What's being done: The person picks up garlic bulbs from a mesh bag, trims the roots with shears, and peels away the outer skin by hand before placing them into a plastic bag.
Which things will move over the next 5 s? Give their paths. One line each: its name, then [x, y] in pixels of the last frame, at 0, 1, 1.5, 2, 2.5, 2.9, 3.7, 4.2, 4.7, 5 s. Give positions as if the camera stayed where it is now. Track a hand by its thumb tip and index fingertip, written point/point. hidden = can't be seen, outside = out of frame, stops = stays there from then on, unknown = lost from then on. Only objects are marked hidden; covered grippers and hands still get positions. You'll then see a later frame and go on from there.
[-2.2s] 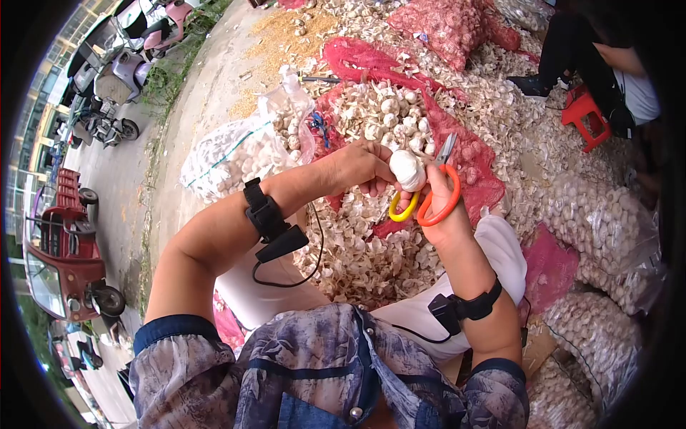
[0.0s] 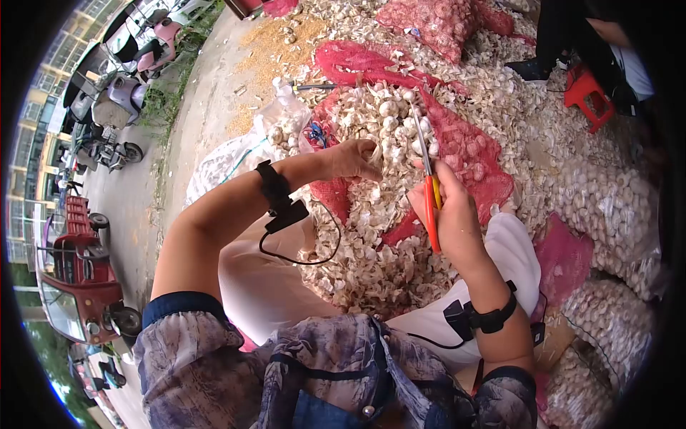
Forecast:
orange and yellow handled shears: [430, 180] [408, 196] [433, 169] [430, 167] [426, 169] [434, 170] [442, 161] [437, 166] [438, 168] [450, 164]
off-white garlic bulb: [370, 158] [361, 161] [397, 173] [399, 185] [398, 176] [396, 172] [392, 163] [396, 174] [397, 178] [398, 172]
left hand: [382, 181]/[382, 166] [378, 197]/[362, 155] [402, 163]/[407, 141] [397, 175]/[396, 163] [386, 162]/[378, 167] [374, 142]/[375, 155] [390, 161]/[380, 151] [380, 161]/[373, 155] [380, 149]/[369, 167] [372, 141]/[370, 159]
right hand: [412, 194]/[420, 172] [398, 214]/[412, 187] [420, 158]/[411, 157] [414, 156]/[411, 160] [391, 190]/[404, 154] [422, 177]/[407, 149] [407, 174]/[418, 138] [408, 183]/[412, 151] [407, 193]/[412, 153] [419, 186]/[429, 139]

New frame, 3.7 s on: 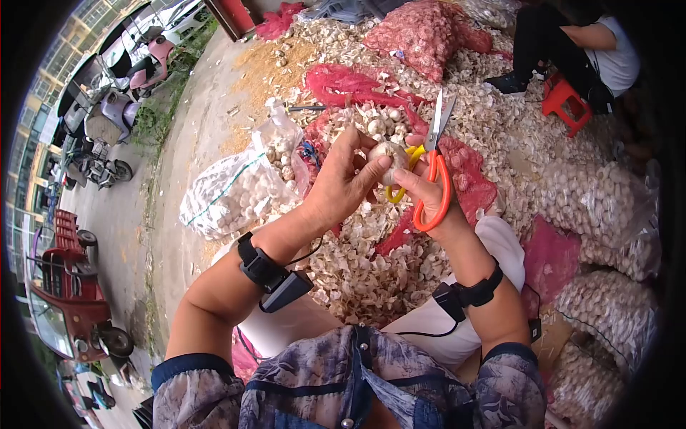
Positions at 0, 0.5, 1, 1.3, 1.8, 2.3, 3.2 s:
off-white garlic bulb: [388, 162] [391, 173] [393, 175] [393, 171] [393, 171] [391, 175] [382, 176]
left hand: [388, 159]/[378, 153] [377, 162]/[370, 158] [378, 150]/[368, 167] [371, 144]/[369, 161] [378, 147]/[374, 159] [376, 156]/[372, 162] [389, 163]/[369, 167]
right hand: [402, 170]/[408, 141] [402, 179]/[405, 153] [402, 187]/[405, 153] [412, 181]/[419, 141] [416, 167]/[414, 144] [413, 169]/[405, 148] [395, 185]/[399, 150]

